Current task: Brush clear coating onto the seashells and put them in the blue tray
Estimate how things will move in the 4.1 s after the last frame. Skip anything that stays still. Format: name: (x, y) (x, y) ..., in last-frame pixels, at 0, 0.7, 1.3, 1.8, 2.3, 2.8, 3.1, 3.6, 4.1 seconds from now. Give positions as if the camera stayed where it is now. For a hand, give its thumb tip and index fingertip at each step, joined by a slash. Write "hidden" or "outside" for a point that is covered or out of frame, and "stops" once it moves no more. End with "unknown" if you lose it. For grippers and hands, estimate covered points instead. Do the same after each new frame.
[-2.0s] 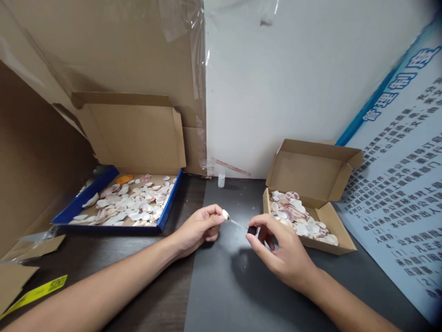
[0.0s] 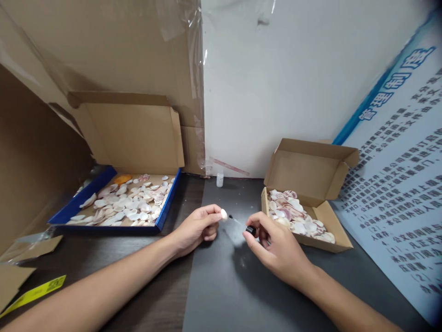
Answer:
small white seashell: (224, 214) (224, 214) (224, 215) (226, 222) (226, 223) (225, 224) (225, 224) (224, 223) (225, 220)
left hand: (226, 215)/(221, 220) (226, 215)/(221, 218) (226, 218)/(220, 219) (231, 223)/(224, 225) (232, 226)/(224, 227) (231, 225)/(223, 227) (231, 225)/(222, 227) (227, 227)/(221, 227) (228, 223)/(223, 225)

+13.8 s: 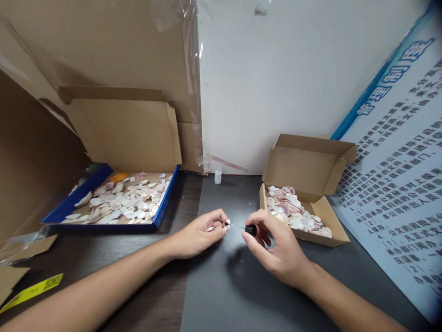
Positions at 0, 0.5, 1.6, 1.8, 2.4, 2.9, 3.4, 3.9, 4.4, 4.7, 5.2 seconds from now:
coating brush with black cap: (247, 229) (250, 226) (251, 226) (250, 225) (250, 225) (247, 223) (248, 227) (247, 222) (248, 219) (246, 220) (245, 224)
right hand: (248, 232)/(249, 227) (248, 232)/(247, 227) (248, 232)/(247, 227) (250, 230)/(247, 226) (249, 232)/(247, 227) (248, 229)/(248, 224) (246, 230)/(247, 227) (250, 230)/(242, 221) stops

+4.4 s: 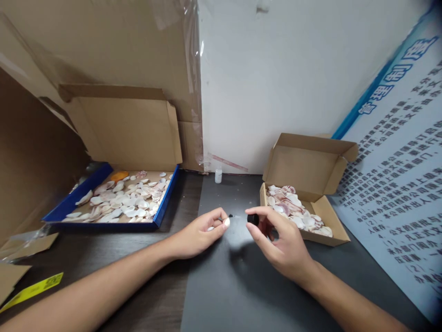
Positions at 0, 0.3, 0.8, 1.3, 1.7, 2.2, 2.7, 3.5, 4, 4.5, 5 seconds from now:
small white seashell: (227, 222) (227, 222) (227, 223) (224, 220) (220, 217) (219, 215) (220, 212) stops
coating brush with black cap: (248, 219) (247, 219) (245, 223) (243, 226) (241, 229) (244, 223) (242, 225) (243, 223) (244, 223) (244, 223) (241, 222)
left hand: (232, 224)/(225, 229) (233, 224)/(225, 230) (234, 225)/(226, 229) (227, 222)/(220, 224) (225, 219)/(219, 221) (218, 224)/(216, 218) (221, 216)/(217, 218) (221, 216)/(218, 217) (222, 215)/(218, 217) (224, 211)/(220, 214) (225, 213)/(220, 214)
right hand: (249, 227)/(245, 217) (248, 229)/(245, 219) (248, 229)/(245, 220) (246, 233)/(241, 225) (242, 236)/(240, 227) (245, 232)/(242, 226) (243, 233)/(242, 227) (247, 229)/(243, 225) (246, 233)/(238, 227) (245, 231)/(236, 226) (244, 236)/(233, 229)

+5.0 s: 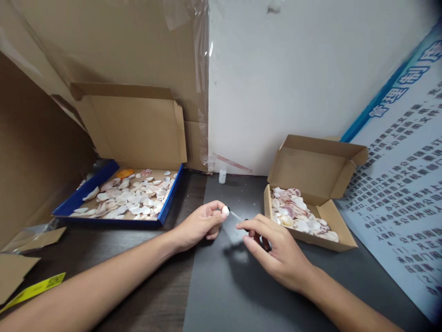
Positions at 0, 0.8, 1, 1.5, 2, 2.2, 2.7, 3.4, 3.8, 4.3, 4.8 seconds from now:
left hand: (230, 214)/(224, 214) (226, 221)/(222, 218) (227, 219)/(223, 218) (231, 219)/(225, 220) (235, 219)/(228, 222) (234, 218)/(227, 222) (230, 221)/(224, 223) (224, 225)/(223, 222) (226, 223)/(222, 221) (225, 218)/(221, 219) (225, 216)/(222, 218)

